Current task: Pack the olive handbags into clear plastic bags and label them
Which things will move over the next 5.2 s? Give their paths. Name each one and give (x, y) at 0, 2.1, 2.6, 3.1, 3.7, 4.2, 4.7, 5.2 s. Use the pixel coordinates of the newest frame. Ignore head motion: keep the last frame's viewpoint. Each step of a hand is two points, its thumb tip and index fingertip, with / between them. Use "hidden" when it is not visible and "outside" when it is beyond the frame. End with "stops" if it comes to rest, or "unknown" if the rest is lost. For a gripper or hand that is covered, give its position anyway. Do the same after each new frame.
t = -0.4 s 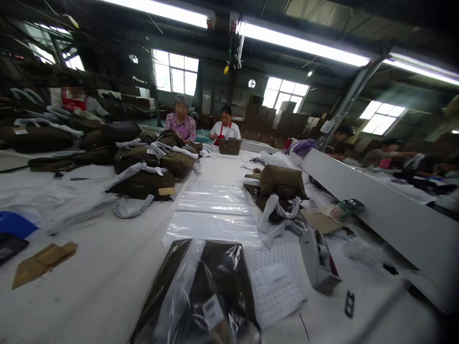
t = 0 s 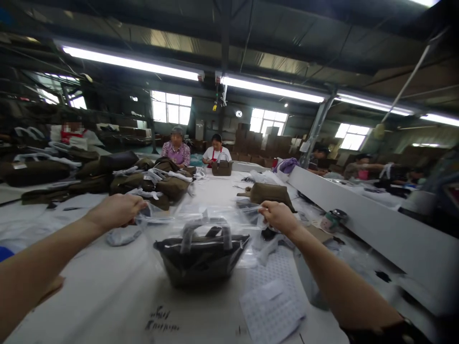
olive handbag in clear plastic bag: (202, 256) (185, 266) (185, 264) (184, 267) (190, 260) (185, 258) (181, 255) (184, 259)
right hand: (262, 208)/(262, 214) (227, 228)/(221, 226) (220, 237)/(209, 237) (221, 237)/(212, 229) (275, 201)/(277, 198) (197, 233)/(192, 221) (196, 232)/(197, 232) (192, 235)/(196, 229)

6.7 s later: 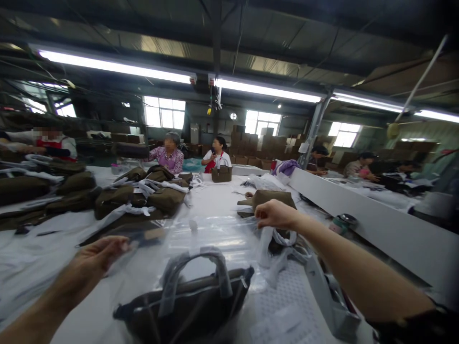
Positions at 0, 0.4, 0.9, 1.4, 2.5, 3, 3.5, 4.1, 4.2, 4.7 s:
olive handbag in clear plastic bag: (186, 304) (189, 305) (185, 300) (188, 309) (189, 315) (182, 312) (187, 305) (190, 295) (190, 294) (196, 236)
left hand: (126, 236)/(130, 242) (119, 232)/(118, 237) (181, 274)/(183, 265) (179, 268)/(182, 271) (171, 269)/(177, 272) (103, 280)/(106, 279) (63, 253)/(69, 224) (130, 240)/(142, 236) (136, 234)/(142, 236) (128, 235)/(129, 245)
right hand: (259, 228)/(258, 222) (213, 247)/(211, 236) (195, 269)/(198, 259) (187, 269)/(184, 258) (186, 277)/(194, 266) (215, 257)/(222, 240) (273, 231)/(277, 210) (264, 227)/(264, 229) (262, 223)/(262, 225) (259, 223)/(259, 229)

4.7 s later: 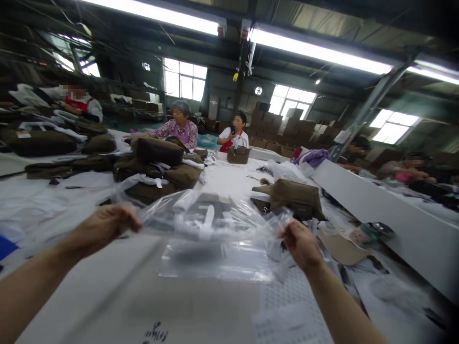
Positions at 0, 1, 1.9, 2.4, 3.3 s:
olive handbag in clear plastic bag: (208, 220) (193, 265) stops
small white label sheet: (283, 325) (283, 325) (289, 329) (302, 331) hidden
left hand: (133, 210)/(135, 220) (244, 329)/(246, 330) (272, 331)/(271, 322) (280, 337)/(287, 316) (204, 320)/(217, 309)
right hand: (285, 220)/(283, 227) outside (290, 336)/(289, 327) (290, 335)/(289, 331) (230, 262)/(233, 268)

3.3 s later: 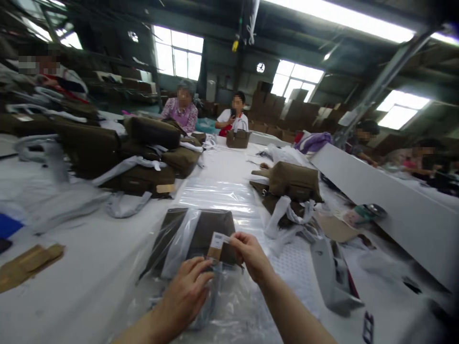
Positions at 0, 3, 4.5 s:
left hand: (204, 289)/(216, 279) (115, 206)/(124, 203) (118, 334)/(123, 335)
right hand: (229, 239)/(231, 245) (301, 218)/(299, 215) outside

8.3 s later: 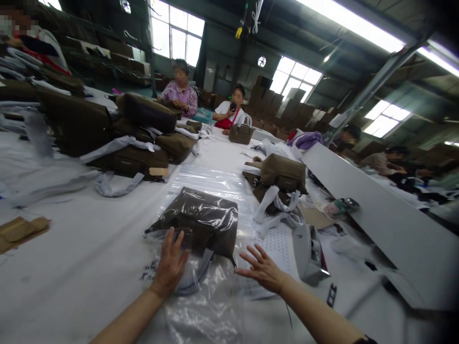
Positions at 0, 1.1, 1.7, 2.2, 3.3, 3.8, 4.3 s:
olive handbag in clear plastic bag: (197, 227) (193, 242) (188, 237) (191, 235) (190, 230) stops
left hand: (184, 252)/(182, 234) (140, 321)/(149, 316) (183, 254)/(182, 266) (145, 245)/(147, 242) unknown
right hand: (252, 269)/(235, 275) (223, 264)/(217, 261) (217, 275)/(223, 262) (220, 258)/(220, 265) (301, 261)/(301, 261) (335, 265)/(336, 264) (308, 269)/(315, 278)

